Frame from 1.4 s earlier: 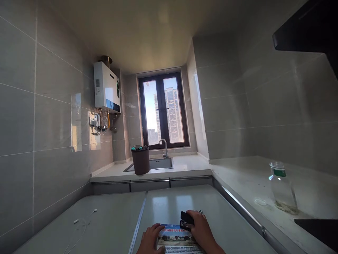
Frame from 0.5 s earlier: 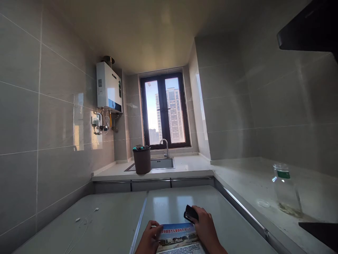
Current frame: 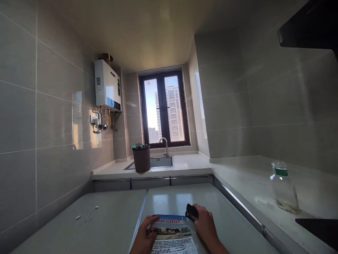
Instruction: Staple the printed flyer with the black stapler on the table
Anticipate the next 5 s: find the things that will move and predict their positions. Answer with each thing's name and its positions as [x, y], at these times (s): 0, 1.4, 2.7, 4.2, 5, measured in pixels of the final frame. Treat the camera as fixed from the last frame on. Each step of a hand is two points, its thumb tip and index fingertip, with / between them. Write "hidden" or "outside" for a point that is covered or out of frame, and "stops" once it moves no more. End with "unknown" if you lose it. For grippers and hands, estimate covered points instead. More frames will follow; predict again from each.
printed flyer: [172, 238] [167, 251] [167, 249] [166, 251] [167, 252]
black stapler: [193, 213] [193, 237] [193, 236] [187, 240] [181, 242]
left hand: [156, 233]/[157, 218] [151, 225]/[151, 211] [150, 224]/[150, 211] [148, 228]/[150, 212] [148, 228]/[149, 213]
right hand: [198, 218]/[191, 207] [185, 217]/[190, 230] [188, 219]/[190, 233] [180, 248]/[179, 245] [176, 248]/[174, 245]

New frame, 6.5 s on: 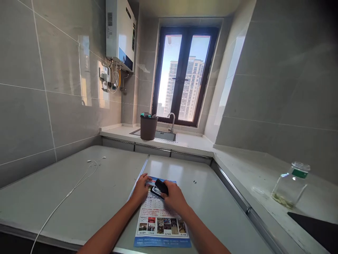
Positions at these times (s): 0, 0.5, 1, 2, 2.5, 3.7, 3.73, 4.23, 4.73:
printed flyer: [162, 207] [179, 212] [200, 216] [197, 214] [173, 208] [154, 197] stops
black stapler: [161, 189] [173, 196] [197, 203] [198, 204] [171, 198] [151, 192] stops
left hand: [147, 185]/[152, 181] [142, 187]/[147, 181] [142, 188]/[147, 183] [144, 184]/[147, 184] [139, 175]/[141, 174] stops
right hand: [164, 196]/[162, 189] [177, 202]/[173, 194] [197, 196]/[196, 192] [191, 190]/[190, 183] [168, 185]/[166, 177] [191, 181]/[192, 187] [191, 181]/[192, 187] [190, 183]/[191, 189] unknown

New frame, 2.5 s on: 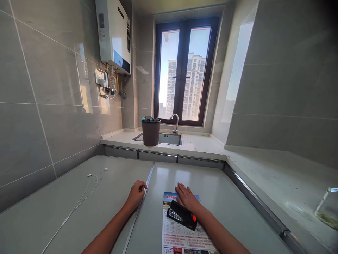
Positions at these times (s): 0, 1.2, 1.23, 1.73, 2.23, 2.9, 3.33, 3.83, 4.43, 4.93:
printed flyer: [186, 229] [163, 217] [163, 217] [163, 217] [163, 217] [163, 217] [161, 218] [175, 223] [180, 219] [181, 224]
black stapler: [183, 216] [159, 212] [159, 212] [159, 212] [159, 212] [159, 212] [159, 210] [172, 217] [195, 187] [190, 188]
left hand: [143, 191]/[146, 189] [144, 189]/[146, 190] [144, 189]/[146, 190] [144, 190]/[147, 190] [144, 191]/[148, 190] [144, 191]/[147, 190] [143, 191]/[147, 190] [143, 193]/[148, 192] [150, 193]/[156, 194] [174, 205]/[174, 200]
right hand: [178, 198]/[175, 189] [204, 193]/[206, 200] [204, 193]/[206, 200] [203, 196]/[205, 203] unknown

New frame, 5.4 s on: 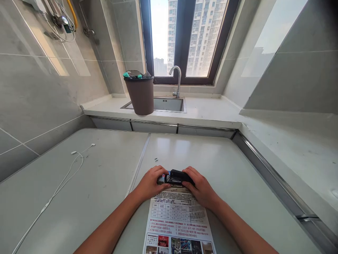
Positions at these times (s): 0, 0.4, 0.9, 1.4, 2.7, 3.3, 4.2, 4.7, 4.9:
black stapler: [177, 178] [177, 178] [177, 179] [177, 179] [177, 181] [179, 183] [182, 182] [187, 181] [183, 181]
left hand: [170, 185]/[170, 175] [169, 186]/[168, 180] [169, 184]/[168, 180] [169, 184]/[169, 179] [163, 169]/[167, 167] [154, 162]/[157, 159] [171, 187]/[170, 180] [174, 198]/[176, 187] [171, 187]/[172, 175]
right hand: [184, 179]/[181, 176] [183, 182]/[180, 176] [192, 177]/[184, 175] [191, 178]/[185, 174] [185, 185]/[176, 183] [180, 188]/[179, 180] [186, 186]/[184, 180] [182, 194]/[174, 194] [192, 184]/[185, 183]

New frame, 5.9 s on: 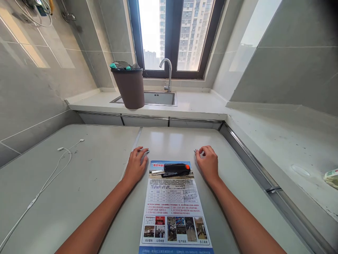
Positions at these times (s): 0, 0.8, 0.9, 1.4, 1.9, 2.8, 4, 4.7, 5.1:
black stapler: [175, 170] [174, 170] [174, 170] [173, 170] [173, 170] [173, 170] [173, 169] [172, 176] [175, 170]
left hand: [146, 156]/[148, 151] [147, 161]/[152, 161] [147, 160]/[152, 161] [154, 161]/[160, 162] [157, 165]/[158, 165] [159, 174]/[162, 172] [157, 174]/[160, 174] [163, 179]/[162, 168] [162, 173]/[160, 163]
right hand: [197, 151]/[197, 155] [175, 168]/[174, 165] [175, 169]/[174, 166] [174, 173]/[173, 167] [174, 173]/[174, 168] [174, 173]/[174, 168] [174, 172]/[173, 166] [172, 179]/[169, 172] [175, 170]/[173, 166]

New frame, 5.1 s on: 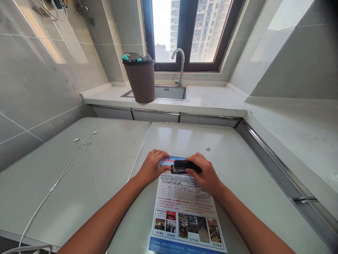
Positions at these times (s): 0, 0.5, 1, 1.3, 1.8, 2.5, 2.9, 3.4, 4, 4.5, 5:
printed flyer: [185, 197] [185, 197] [170, 187] [169, 184] [169, 182] [169, 183] [169, 184] [169, 184] [169, 184] [169, 185] [173, 187]
black stapler: [185, 167] [206, 150] [202, 153] [200, 159] [198, 172] [189, 180] [187, 180] [187, 181] [196, 182] [192, 181] [221, 165]
left hand: [173, 169]/[171, 159] [162, 161]/[170, 157] [154, 155]/[163, 155] [154, 152]/[161, 153] [152, 152]/[160, 152] [153, 153]/[161, 152] [153, 152]/[161, 152] [152, 153]/[161, 152] [152, 153]/[161, 153] [155, 153]/[163, 154] [157, 154]/[164, 153]
right hand: [187, 168]/[185, 163] [206, 149]/[208, 146] [203, 152]/[202, 148] [200, 153]/[199, 156] [195, 160]/[202, 171] [187, 166]/[190, 178] [187, 166]/[189, 178] [188, 166]/[189, 177] [183, 169]/[186, 176] [191, 187]/[189, 182] [219, 168]/[221, 167]

